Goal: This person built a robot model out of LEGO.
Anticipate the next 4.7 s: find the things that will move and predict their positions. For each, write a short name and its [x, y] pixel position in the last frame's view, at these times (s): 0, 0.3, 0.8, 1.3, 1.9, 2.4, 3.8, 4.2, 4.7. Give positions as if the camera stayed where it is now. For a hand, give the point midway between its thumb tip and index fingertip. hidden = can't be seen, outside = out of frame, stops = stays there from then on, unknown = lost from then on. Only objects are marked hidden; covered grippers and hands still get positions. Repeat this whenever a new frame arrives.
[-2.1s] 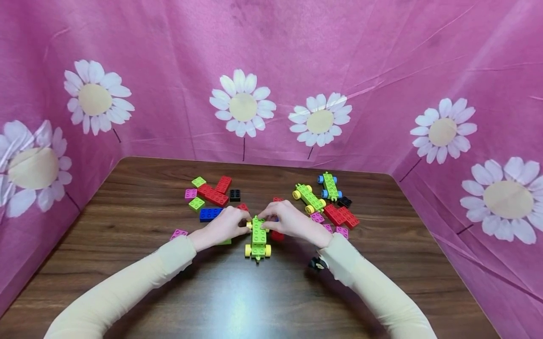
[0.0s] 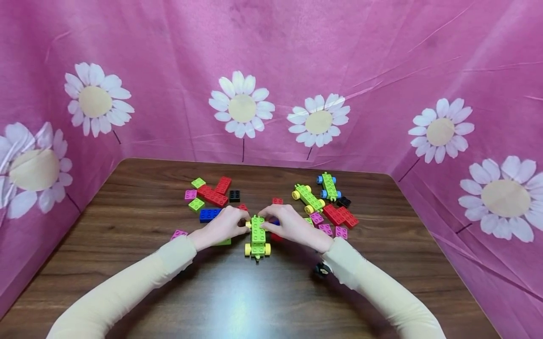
right hand: [264, 223] [272, 214] [286, 198] [278, 202] [294, 190] [315, 190] [299, 222] [290, 233] [287, 239]

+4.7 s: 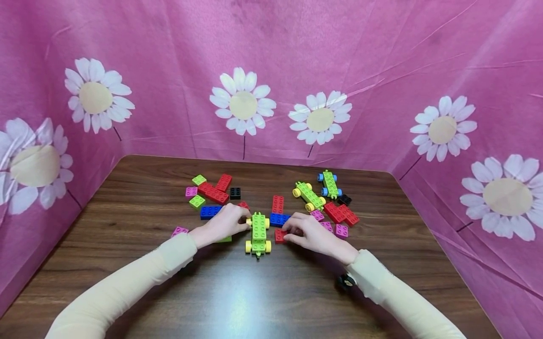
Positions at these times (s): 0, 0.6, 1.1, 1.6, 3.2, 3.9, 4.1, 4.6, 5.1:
small red square brick: [281, 236] [282, 236] [281, 225] [270, 218] [260, 217] stops
right hand: [288, 237] [289, 238] [288, 227] [278, 221] [264, 220] stops

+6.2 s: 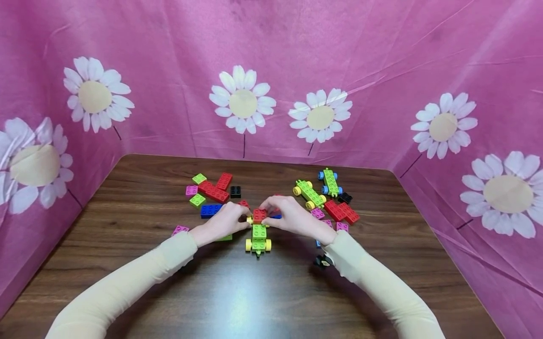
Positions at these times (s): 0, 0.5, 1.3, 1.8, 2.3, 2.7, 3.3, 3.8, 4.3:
green toy car base with yellow wheels and green brick: [259, 234] [259, 234] [259, 234] [259, 233] [259, 232] [259, 225] [259, 217] [255, 211] [253, 206]
small red square brick: [260, 216] [260, 216] [259, 216] [259, 215] [259, 214] [260, 206] [260, 199] [258, 193] [255, 189]
green toy car base with yellow wheels: [310, 194] [310, 194] [310, 194] [310, 194] [310, 194] [310, 194] [309, 194] [307, 194] [297, 193]
left hand: [256, 224] [256, 224] [255, 218] [261, 217] [260, 215] [260, 207] [262, 200] [258, 194] [256, 189]
right hand: [266, 218] [268, 218] [268, 219] [269, 218] [272, 215] [295, 201] [316, 194] [315, 196] [305, 195]

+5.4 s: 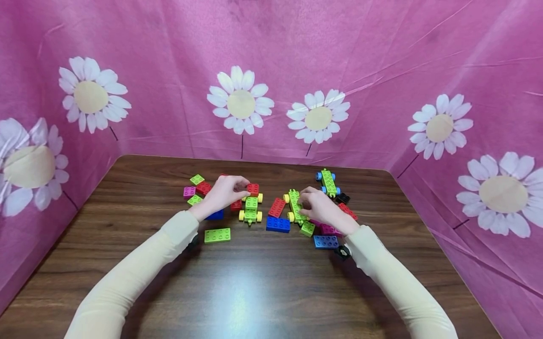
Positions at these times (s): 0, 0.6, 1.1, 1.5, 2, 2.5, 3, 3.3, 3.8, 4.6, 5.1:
green toy car base with yellow wheels: [296, 207] [299, 213] [299, 217] [299, 221] [295, 228] [286, 238] [274, 243] stops
blue rectangular brick: [278, 224] [277, 226] [276, 226] [276, 226] [271, 228] [266, 230] [255, 233] stops
small lime green square brick: [307, 229] [308, 234] [309, 239] [310, 241] [310, 251] stops
right hand: [304, 209] [304, 209] [303, 210] [304, 212] [302, 221] [292, 230] [280, 231] stops

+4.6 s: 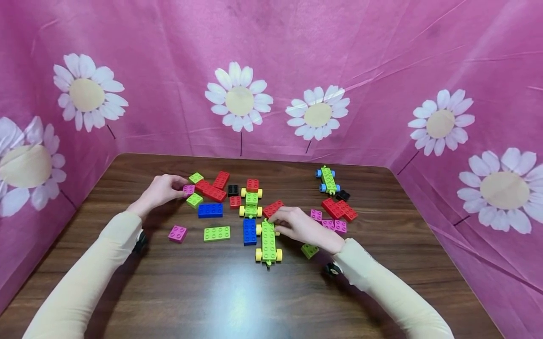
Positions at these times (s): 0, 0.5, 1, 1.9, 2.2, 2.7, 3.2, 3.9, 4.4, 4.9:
small pink square brick: [188, 190] [188, 189] [188, 183] [246, 212] [257, 218] [268, 231] [269, 228] stops
left hand: [191, 189] [190, 191] [189, 185] [250, 213] [262, 221] [273, 233] stops

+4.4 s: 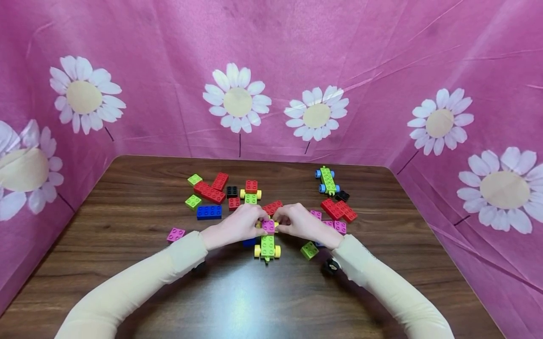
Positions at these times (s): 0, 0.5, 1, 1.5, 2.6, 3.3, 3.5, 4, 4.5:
left hand: [273, 230] [274, 232] [274, 232] [275, 232] [275, 232] [249, 225] [236, 230] [226, 238] [227, 238]

